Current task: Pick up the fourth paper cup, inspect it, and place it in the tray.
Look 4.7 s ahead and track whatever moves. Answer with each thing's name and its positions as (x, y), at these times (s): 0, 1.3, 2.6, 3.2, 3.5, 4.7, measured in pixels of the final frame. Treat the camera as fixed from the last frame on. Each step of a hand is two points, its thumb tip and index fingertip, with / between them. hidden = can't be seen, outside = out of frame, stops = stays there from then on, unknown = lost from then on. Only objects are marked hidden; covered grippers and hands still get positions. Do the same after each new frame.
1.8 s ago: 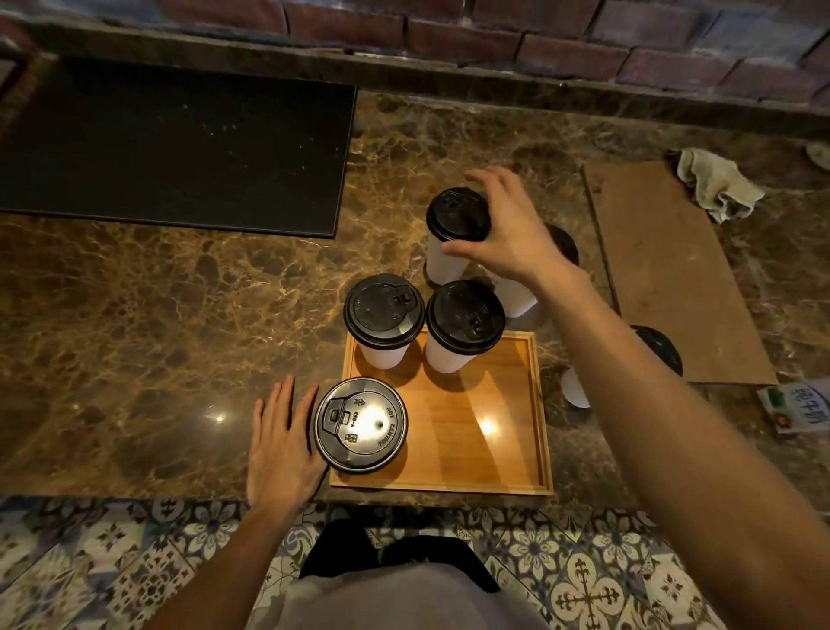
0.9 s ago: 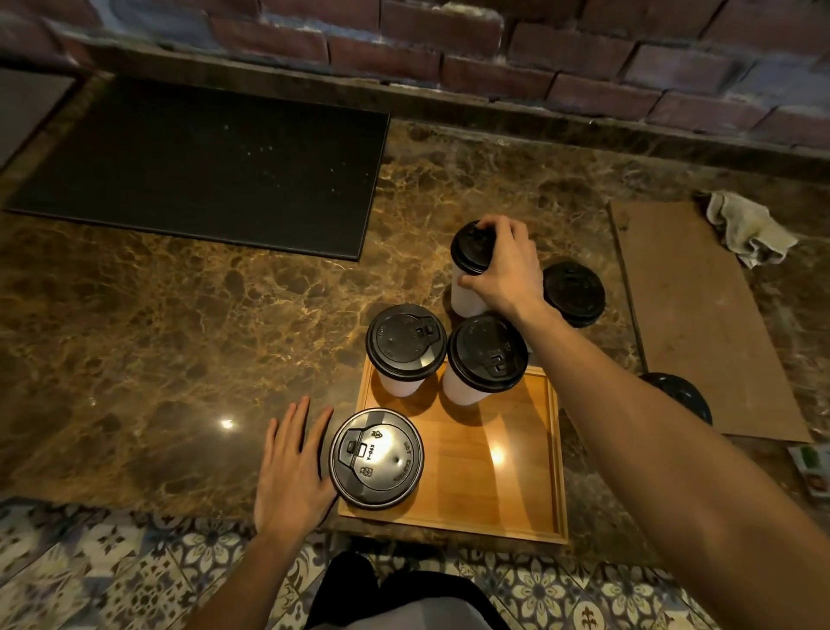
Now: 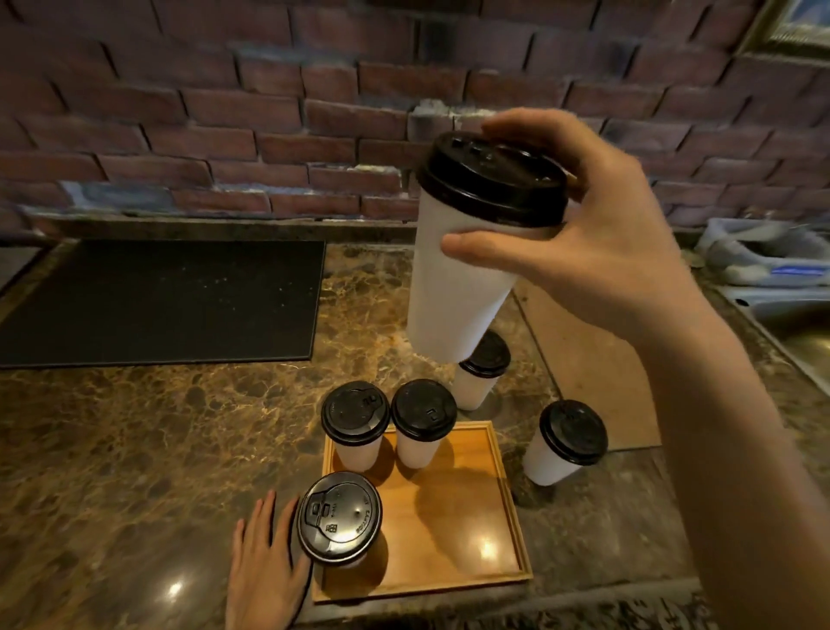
white paper cup with black lid: (473, 247) (436, 399) (421, 349) (416, 325) (437, 326) (423, 327)
left hand: (305, 538)/(286, 485) (496, 480)/(430, 353) (477, 437)/(427, 315) (460, 415)/(423, 300) (474, 412)/(431, 292) (473, 422)/(429, 290)
right hand: (447, 239)/(484, 123) (347, 351)/(395, 236) (332, 221)/(352, 224) (333, 198)/(357, 202) (360, 210)/(346, 203) (319, 188)/(329, 199)

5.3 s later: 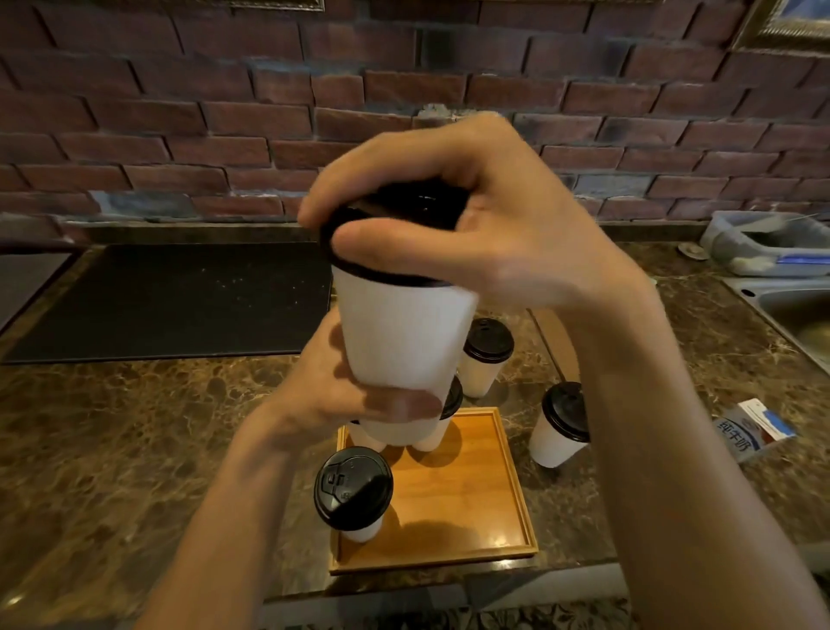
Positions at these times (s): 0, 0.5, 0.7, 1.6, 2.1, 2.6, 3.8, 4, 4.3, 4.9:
white paper cup with black lid: (405, 312) (405, 317) (406, 312) (396, 282) (405, 293) (418, 303) (422, 298) (424, 292) (426, 296) (430, 305)
left hand: (435, 404)/(437, 295) (423, 414)/(437, 306) (438, 395)/(443, 302) (426, 362)/(396, 261) (416, 362)/(400, 295) (426, 363)/(411, 298) (441, 364)/(420, 267) (454, 362)/(413, 248) (460, 364)/(408, 245) (440, 382)/(433, 273)
right hand: (337, 205)/(307, 196) (349, 216)/(306, 183) (319, 186)/(312, 196) (407, 273)/(423, 186) (361, 317)/(404, 244) (370, 313)/(412, 253) (398, 332)/(411, 260) (386, 324)/(420, 250) (388, 316)/(422, 247) (420, 351)/(412, 271)

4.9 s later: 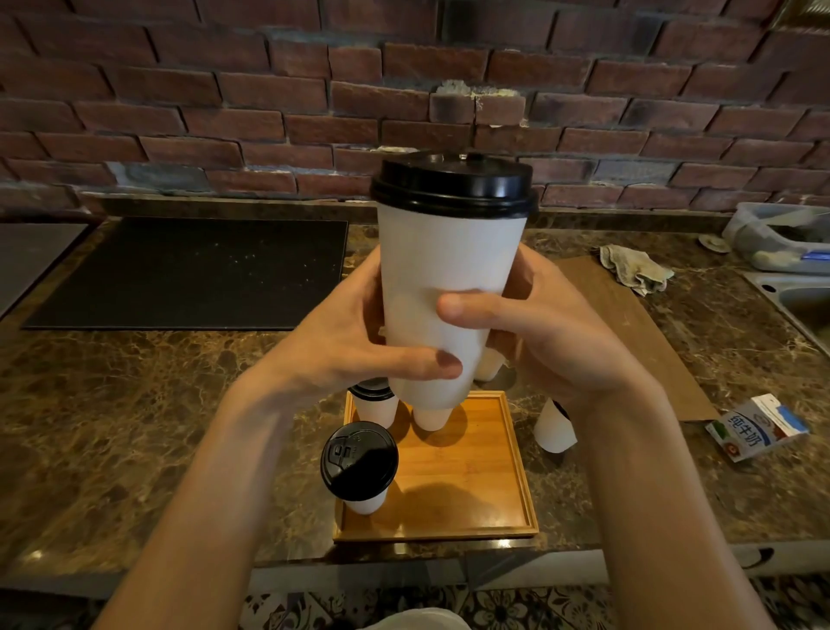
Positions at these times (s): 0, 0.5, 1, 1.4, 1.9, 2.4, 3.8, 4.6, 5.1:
left hand: (452, 351)/(449, 245) (460, 344)/(449, 246) (462, 339)/(431, 231) (473, 335)/(439, 228) (468, 359)/(457, 254) (461, 358)/(449, 252) (461, 352)/(449, 256) (469, 334)/(429, 229) (462, 330)/(449, 232)
right hand: (433, 320)/(427, 240) (444, 317)/(438, 237) (403, 290)/(447, 218) (414, 283)/(454, 210) (440, 320)/(438, 238) (433, 325)/(442, 233) (432, 309)/(435, 234) (394, 284)/(454, 214) (421, 284)/(455, 206)

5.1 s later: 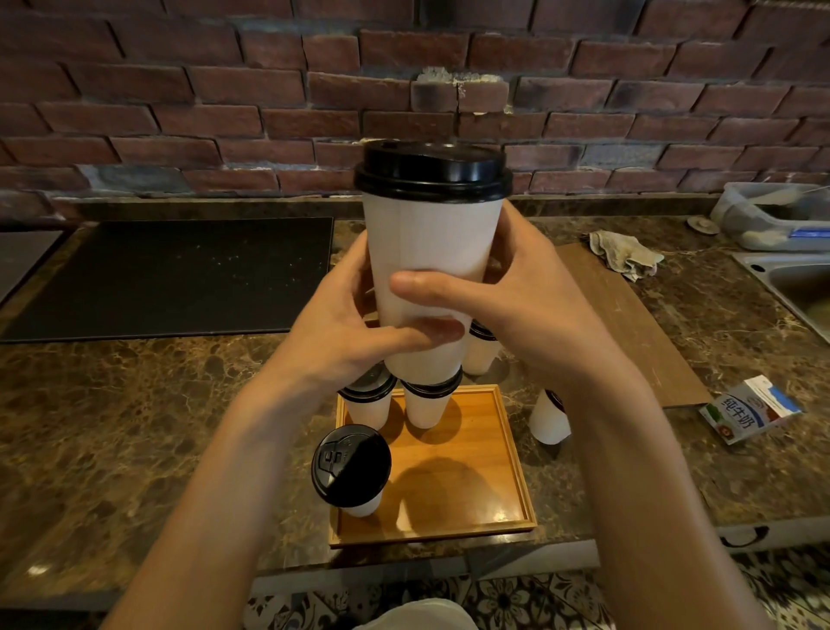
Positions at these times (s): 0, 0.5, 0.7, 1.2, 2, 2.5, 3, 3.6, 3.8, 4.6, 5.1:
white paper cup with black lid: (429, 260) (424, 271) (420, 257) (419, 248) (425, 251) (414, 262) (422, 241) (428, 238) (424, 246) (422, 250) (425, 244)
left hand: (445, 334)/(428, 229) (440, 341)/(426, 243) (441, 329)/(414, 228) (447, 319)/(396, 207) (443, 337)/(418, 222) (430, 344)/(413, 234) (452, 322)/(405, 197) (456, 321)/(416, 193) (449, 326)/(425, 208) (449, 329)/(422, 213) (461, 326)/(407, 196)
right hand: (399, 287)/(433, 201) (413, 299)/(425, 215) (397, 282)/(424, 195) (376, 272)/(441, 180) (410, 288)/(431, 189) (411, 299)/(420, 207) (382, 273)/(430, 188) (393, 263)/(435, 185) (405, 274)/(424, 197) (403, 279)/(417, 206) (385, 267)/(432, 198)

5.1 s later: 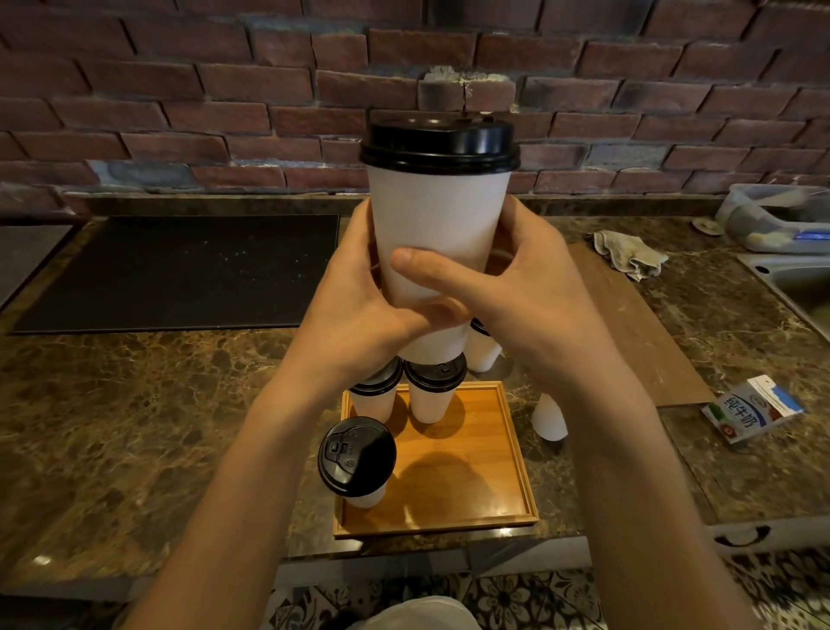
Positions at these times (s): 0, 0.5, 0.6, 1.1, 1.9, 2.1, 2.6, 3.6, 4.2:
white paper cup with black lid: (436, 235) (439, 240) (441, 245) (433, 251) (439, 241) (440, 241) (445, 263) (428, 239) (435, 256)
left hand: (470, 316)/(419, 189) (463, 315)/(441, 205) (460, 320)/(446, 211) (460, 324)/(440, 220) (463, 312)/(427, 200) (471, 318)/(437, 204) (461, 338)/(450, 228) (455, 308)/(417, 191) (437, 326)/(435, 224)
right hand: (398, 257)/(443, 191) (429, 270)/(437, 194) (431, 282)/(436, 201) (422, 283)/(428, 205) (402, 264)/(444, 188) (414, 276)/(438, 191) (447, 293)/(433, 221) (399, 263)/(439, 181) (432, 279)/(430, 212)

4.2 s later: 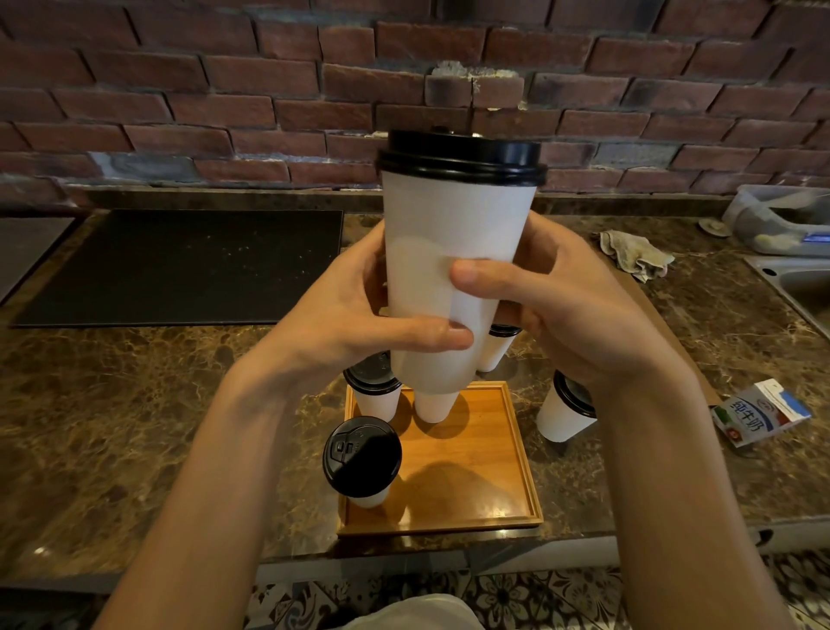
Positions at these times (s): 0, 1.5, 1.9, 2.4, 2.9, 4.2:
white paper cup with black lid: (451, 257) (440, 246) (439, 258) (438, 252) stops
left hand: (452, 330)/(450, 224) (464, 322)/(432, 205) (463, 338)/(448, 221) (470, 331)/(439, 209) (475, 322)/(432, 199) (469, 328)/(428, 206)
right hand: (449, 282)/(446, 212) (408, 272)/(441, 188) (425, 293)/(432, 198) (405, 286)/(438, 195) (390, 269)/(448, 180) (398, 273)/(442, 184)

